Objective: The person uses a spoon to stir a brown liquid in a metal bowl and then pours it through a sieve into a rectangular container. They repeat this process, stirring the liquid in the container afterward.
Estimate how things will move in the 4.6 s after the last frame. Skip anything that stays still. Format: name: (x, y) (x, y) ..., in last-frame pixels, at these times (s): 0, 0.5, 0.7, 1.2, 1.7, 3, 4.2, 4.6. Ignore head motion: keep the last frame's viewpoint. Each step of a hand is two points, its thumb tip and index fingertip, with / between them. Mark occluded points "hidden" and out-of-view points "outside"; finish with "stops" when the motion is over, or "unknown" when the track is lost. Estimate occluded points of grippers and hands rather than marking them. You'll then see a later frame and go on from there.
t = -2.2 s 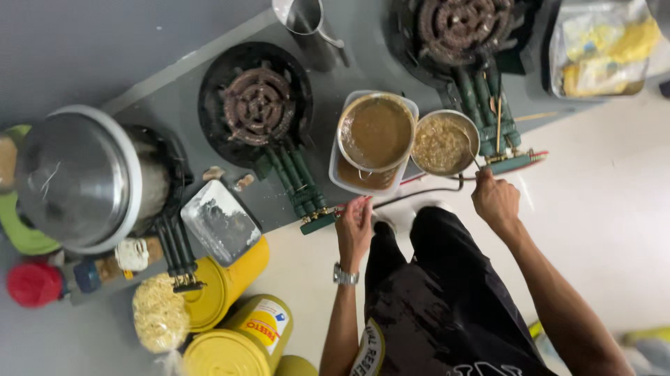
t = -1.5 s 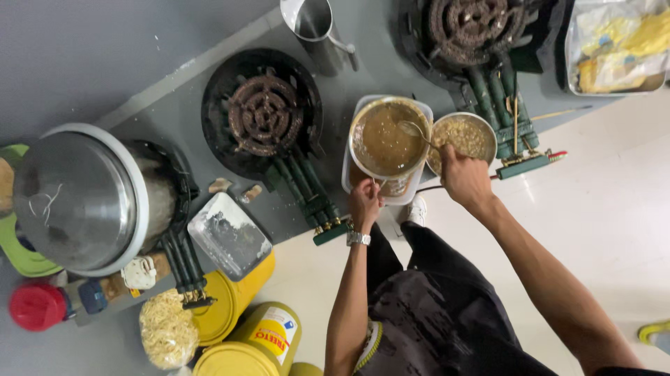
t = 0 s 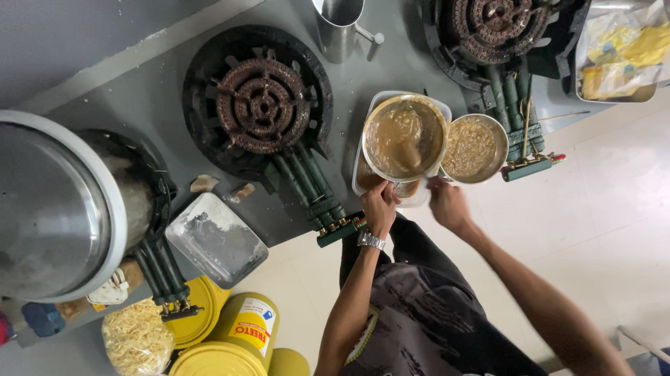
metal spoon: (423, 159) (427, 147) (422, 152) (430, 161) (428, 149) (430, 142) (424, 154) (407, 171)
right hand: (432, 178)/(429, 178) (438, 165)/(435, 148) (437, 161)/(434, 155) (437, 184)/(443, 190) (432, 168)/(435, 152) (452, 159)/(443, 138) (436, 169)/(439, 164) (418, 186)/(422, 189)

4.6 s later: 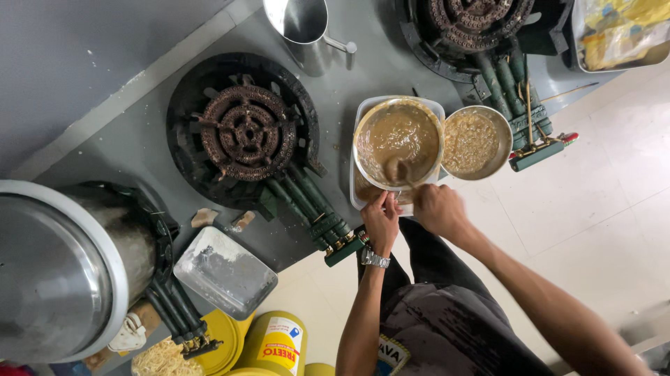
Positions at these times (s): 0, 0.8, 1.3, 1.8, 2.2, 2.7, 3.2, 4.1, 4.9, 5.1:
metal spoon: (405, 178) (422, 174) (395, 184) (416, 186) (434, 166) (434, 142) (414, 124) (433, 135) (435, 169) (395, 181)
right hand: (418, 192)/(423, 194) (430, 194)/(434, 192) (419, 212)/(417, 195) (444, 221)/(437, 196) (457, 202)/(449, 178) (467, 157)/(467, 146) (444, 119)/(413, 106) (453, 182)/(445, 153) (452, 203)/(445, 180) (405, 200)/(404, 193)

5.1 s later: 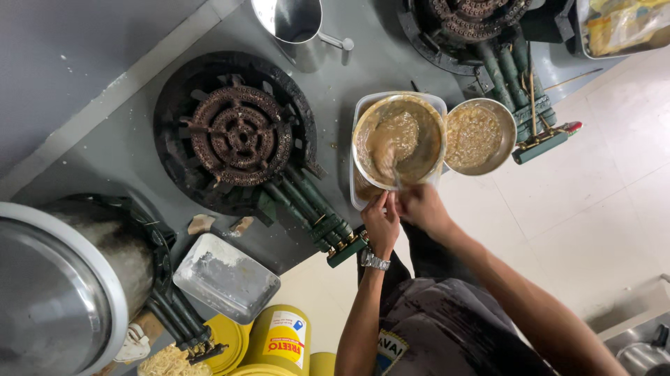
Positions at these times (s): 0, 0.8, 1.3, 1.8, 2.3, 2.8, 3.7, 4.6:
round metal sieve: (399, 142) (401, 141) (405, 142) (404, 138) (405, 139) (408, 142) (410, 145) (414, 143)
metal spoon: (395, 172) (406, 165) (408, 177) (423, 157) (434, 121) (435, 138) (415, 138) (451, 141)
left hand: (393, 194)/(396, 188) (394, 191)/(400, 191) (398, 190)/(402, 191) (395, 190)/(397, 185) (397, 193)/(398, 189) (399, 196)/(402, 194) (404, 197)/(407, 196) (407, 198)/(410, 194)
right hand: (406, 192)/(404, 185) (431, 203)/(421, 187) (441, 199)/(424, 182) (457, 170)/(442, 148) (475, 146)/(457, 124) (470, 165)/(451, 139) (450, 121)/(420, 125) (498, 174)/(475, 145)

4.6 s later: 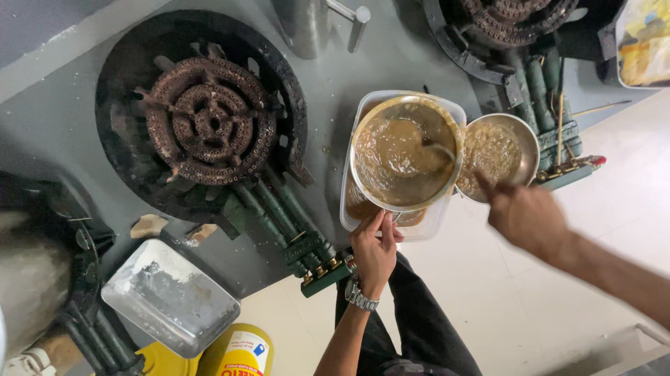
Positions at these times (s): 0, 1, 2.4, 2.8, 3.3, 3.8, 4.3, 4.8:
metal spoon: (448, 156) (429, 165) (415, 208) (402, 202) (415, 204) (447, 174) (424, 173) (439, 161)
right hand: (498, 200)/(475, 163) (458, 190)/(442, 160) (439, 242)/(434, 214) (430, 243)/(426, 213) (443, 255)/(437, 213) (473, 204)/(469, 177) (464, 191)/(454, 171) (474, 181)/(465, 171)

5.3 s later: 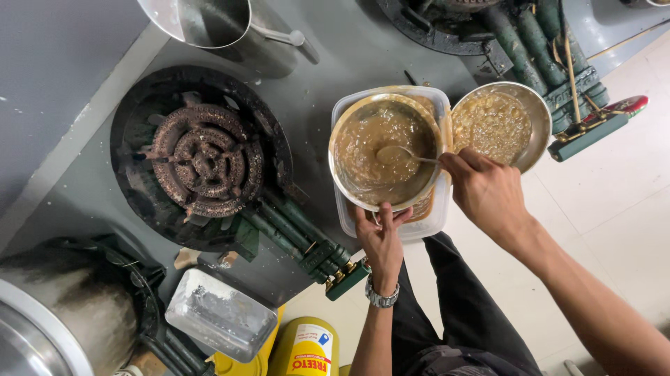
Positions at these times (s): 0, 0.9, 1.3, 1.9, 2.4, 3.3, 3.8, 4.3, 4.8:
round metal sieve: (385, 153) (395, 160) (389, 159) (393, 150) (388, 159) (371, 152) (361, 163) (361, 167) (355, 166)
metal spoon: (412, 158) (417, 164) (427, 149) (412, 157) (409, 127) (399, 146) (387, 171) (381, 176) (398, 135)
left hand: (386, 204)/(366, 187) (388, 215)/(383, 196) (385, 209)/(381, 194) (391, 198)/(359, 181) (376, 201)/(345, 180) (352, 193)/(313, 169) (342, 201)/(308, 175) (345, 210)/(312, 187) (340, 211)/(305, 188)
right hand: (454, 169)/(444, 159) (470, 174)/(453, 155) (469, 174)/(450, 151) (451, 166)/(436, 142) (447, 135)/(412, 121) (425, 162)/(422, 157) (407, 208)/(398, 177) (397, 195)/(390, 175) (415, 132)/(417, 130)

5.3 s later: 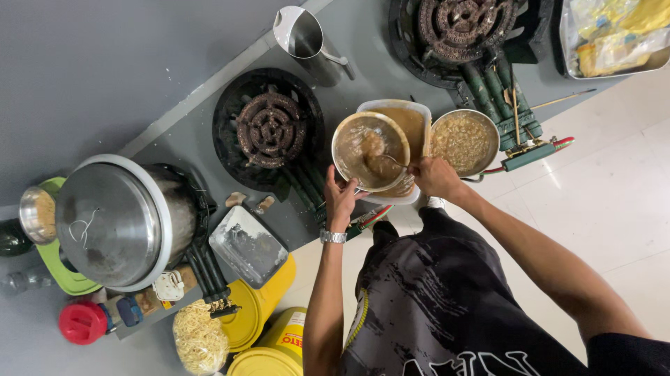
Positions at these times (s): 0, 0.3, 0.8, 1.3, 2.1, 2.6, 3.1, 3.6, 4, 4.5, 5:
round metal sieve: (371, 153) (371, 149) (368, 150) (371, 142) (362, 126) (359, 130) (356, 139) (359, 137) (350, 142) (357, 146) (356, 142)
metal spoon: (390, 159) (398, 129) (398, 162) (394, 123) (391, 114) (394, 118) (379, 152) (380, 109) (381, 133) (379, 159) (387, 150)
left hand: (355, 177)/(332, 162) (351, 178)/(331, 160) (355, 177)/(338, 161) (349, 171)/(333, 152) (336, 153)/(326, 128) (333, 158)/(322, 132) (337, 162)/(321, 141) (335, 165)/(321, 141) (331, 172)/(317, 150) (342, 171)/(326, 154) (340, 172)/(323, 153)
right hand: (418, 170)/(418, 170) (429, 147)/(428, 140) (421, 165)/(428, 164) (430, 142)/(427, 128) (407, 123)/(411, 116) (413, 132)/(415, 128) (400, 156)/(397, 156) (402, 126)/(405, 125) (399, 134)/(412, 137) (399, 165)/(402, 167) (417, 170)/(417, 166)

